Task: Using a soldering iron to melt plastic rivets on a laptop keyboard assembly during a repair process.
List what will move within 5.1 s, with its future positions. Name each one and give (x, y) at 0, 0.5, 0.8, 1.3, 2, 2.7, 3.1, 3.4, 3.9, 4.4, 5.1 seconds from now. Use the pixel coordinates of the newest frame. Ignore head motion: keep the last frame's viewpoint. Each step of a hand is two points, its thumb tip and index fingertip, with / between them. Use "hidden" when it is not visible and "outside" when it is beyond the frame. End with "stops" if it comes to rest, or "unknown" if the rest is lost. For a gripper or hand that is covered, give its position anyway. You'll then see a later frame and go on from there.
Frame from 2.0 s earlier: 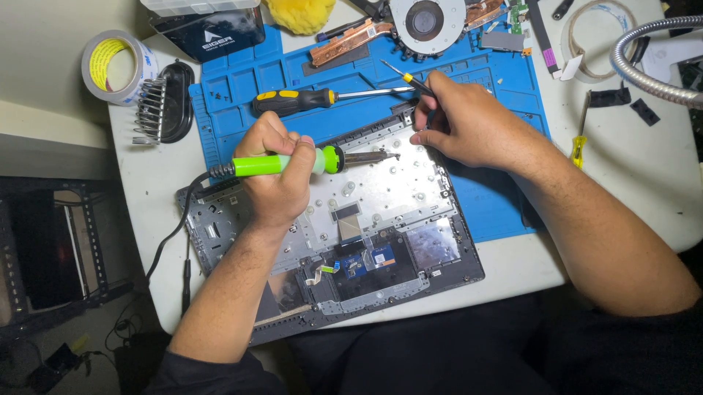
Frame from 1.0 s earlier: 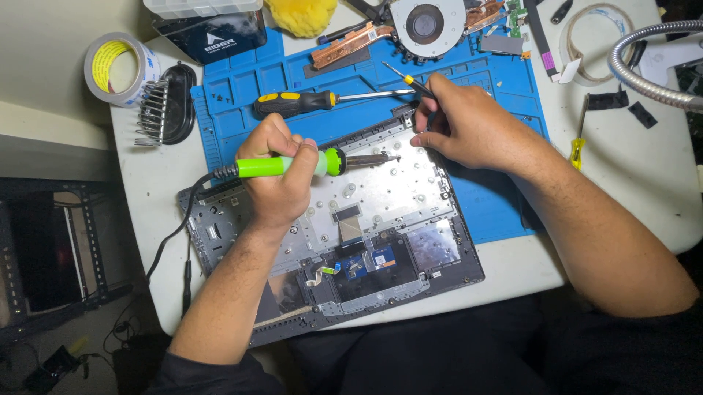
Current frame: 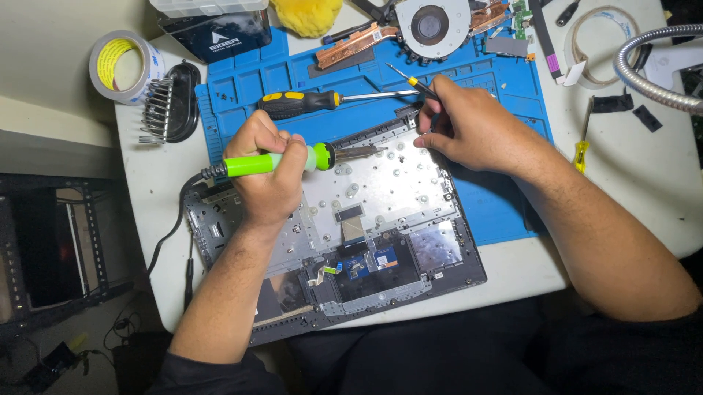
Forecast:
green soldering iron: (297, 159) (290, 158) (296, 158) (237, 158) (236, 156) (213, 151) (248, 158) (252, 158) (244, 152) (239, 153) (204, 140)
small black and yellow precision screwdriver: (422, 87) (422, 86) (422, 86) (425, 85) (427, 85) (427, 85) (426, 85) (425, 86) (425, 84) (432, 83) (456, 110)
left hand: (293, 138)/(279, 157) (285, 134)/(268, 154) (292, 136)/(276, 155) (241, 135)/(217, 149) (243, 137)/(218, 152) (206, 129)/(179, 146) (249, 134)/(229, 155) (254, 135)/(233, 156) (242, 131)/(219, 148) (237, 128)/(209, 142) (196, 118)/(168, 131)
right hand: (417, 145)/(432, 118) (418, 145)/(433, 118) (418, 146)/(433, 118) (420, 143)/(444, 115) (420, 143)/(446, 118) (420, 143)/(446, 115) (419, 143)/(445, 115) (418, 143)/(445, 116) (418, 141)/(445, 115) (430, 109)/(454, 113) (465, 110)/(465, 105)

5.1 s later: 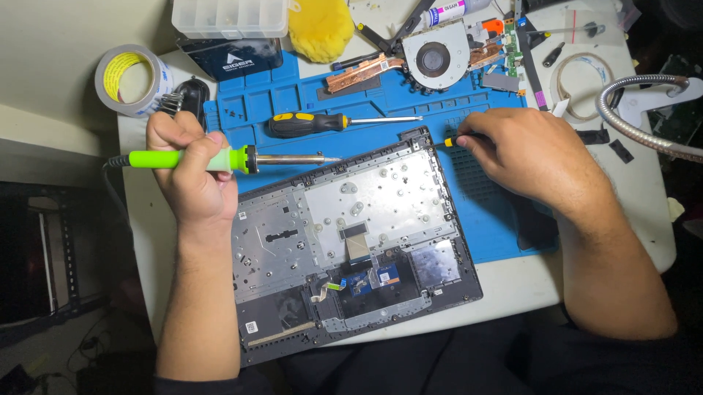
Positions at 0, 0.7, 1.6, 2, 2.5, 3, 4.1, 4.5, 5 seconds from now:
green soldering iron: (220, 160) (227, 159) (229, 159) (229, 158) (229, 158) (234, 155) (242, 154) (247, 153) (262, 154)
small black and yellow precision screwdriver: (457, 140) (444, 135) (448, 131) (448, 130) (441, 122) (436, 112) (426, 111) stops
left hand: (214, 139)/(186, 151) (221, 138)/(193, 149) (226, 137)/(195, 150) (226, 136)/(195, 149) (225, 138)/(196, 147) (228, 135)/(200, 145) (238, 135)/(213, 144) (243, 133)/(219, 145) (256, 132)/(237, 144)
right hand: (466, 141)/(464, 136) (446, 132)/(451, 121) (450, 122)/(455, 119) (452, 122)/(456, 121) (441, 115)/(447, 99) (431, 101)/(434, 80) (418, 103)/(420, 76) (418, 103)/(418, 72) (420, 105)/(419, 69)

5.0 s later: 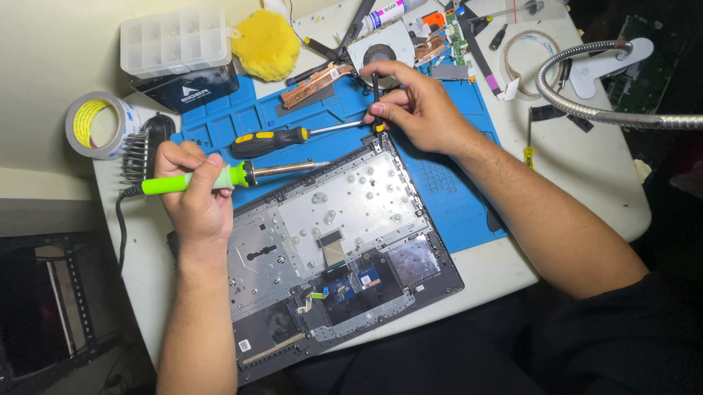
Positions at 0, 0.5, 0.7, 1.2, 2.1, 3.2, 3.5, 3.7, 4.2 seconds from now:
green soldering iron: (223, 177) (194, 175) (191, 177) (285, 182) (340, 187) (284, 177) (281, 177) (278, 174) (280, 171)
left hand: (214, 157)/(196, 172) (177, 157)/(163, 175) (170, 156)/(155, 177) (283, 160)/(265, 179) (341, 164)/(332, 192) (277, 155)/(262, 175) (274, 156)/(259, 176) (272, 152)/(257, 172) (275, 149)/(260, 165)
right hand: (370, 107)/(362, 72) (363, 114)/(357, 101) (360, 115)/(358, 102) (364, 108)/(363, 89) (361, 112)/(361, 94) (359, 116)/(358, 102) (367, 116)/(369, 100) (375, 109)/(378, 107) (367, 115)/(375, 104)

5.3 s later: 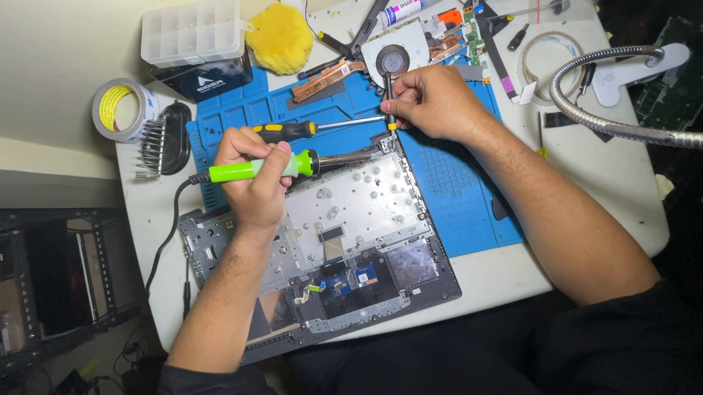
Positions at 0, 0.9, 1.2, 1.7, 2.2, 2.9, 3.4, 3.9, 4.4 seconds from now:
green soldering iron: (286, 166) (269, 160) (266, 160) (269, 159) (268, 157) stops
small black and yellow precision screwdriver: (390, 113) (374, 126) (374, 122) (368, 118) (370, 120) (374, 122) (375, 121) (398, 107) (403, 114)
left hand: (281, 144)/(264, 158) (261, 137)/(245, 155) (259, 138)/(243, 155) (262, 137)/(246, 152) (262, 135)/(245, 150) stops
right hand: (381, 108)/(394, 115) (366, 123)/(370, 120) (366, 121)/(370, 117) (358, 114)/(361, 111) (360, 115)/(367, 120) (367, 120)/(372, 115) (368, 118)/(385, 122) (394, 100)/(404, 105) (397, 110)/(412, 110)

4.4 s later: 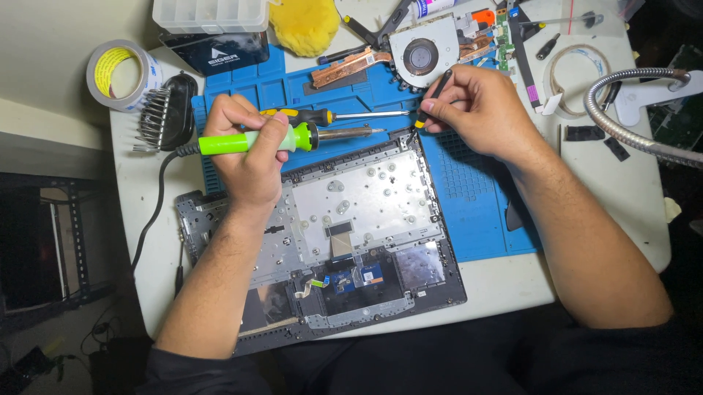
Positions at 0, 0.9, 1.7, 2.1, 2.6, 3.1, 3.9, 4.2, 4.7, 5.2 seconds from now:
green soldering iron: (282, 138) (288, 134) (309, 146) (311, 151) (313, 154) (313, 156) (304, 148) (261, 144) (267, 164) (280, 166)
left hand: (278, 115)/(257, 129) (285, 111)/(265, 124) (308, 123)/(289, 134) (306, 130)/(289, 142) (309, 134)/(291, 149) (310, 137)/(290, 152) (297, 127)/(274, 139) (253, 122)/(224, 140) (263, 140)/(239, 154) (270, 145)/(253, 163)
right hand: (420, 107)/(437, 109) (419, 109)/(430, 95) (417, 109)/(430, 96) (418, 109)/(430, 95) (418, 109)/(433, 97) (417, 108)/(432, 96) (417, 110)/(430, 97) (427, 99)/(433, 82) (416, 154)/(411, 133) (405, 153)/(408, 134)

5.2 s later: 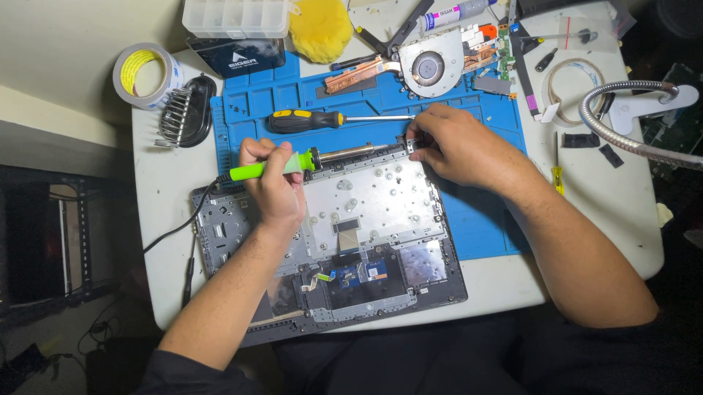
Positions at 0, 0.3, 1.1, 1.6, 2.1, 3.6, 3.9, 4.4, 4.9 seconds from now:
left hand: (285, 144)/(268, 159) (284, 145)/(267, 161) (291, 148)/(275, 161) (297, 148)/(282, 161) stops
right hand: (412, 155)/(415, 137) (408, 140)/(413, 137) (409, 137)/(415, 139) (407, 137)/(413, 143) (406, 140)/(414, 144) (390, 184)/(417, 149) (405, 178)/(426, 150) (409, 144)/(413, 146) (412, 140)/(415, 146)

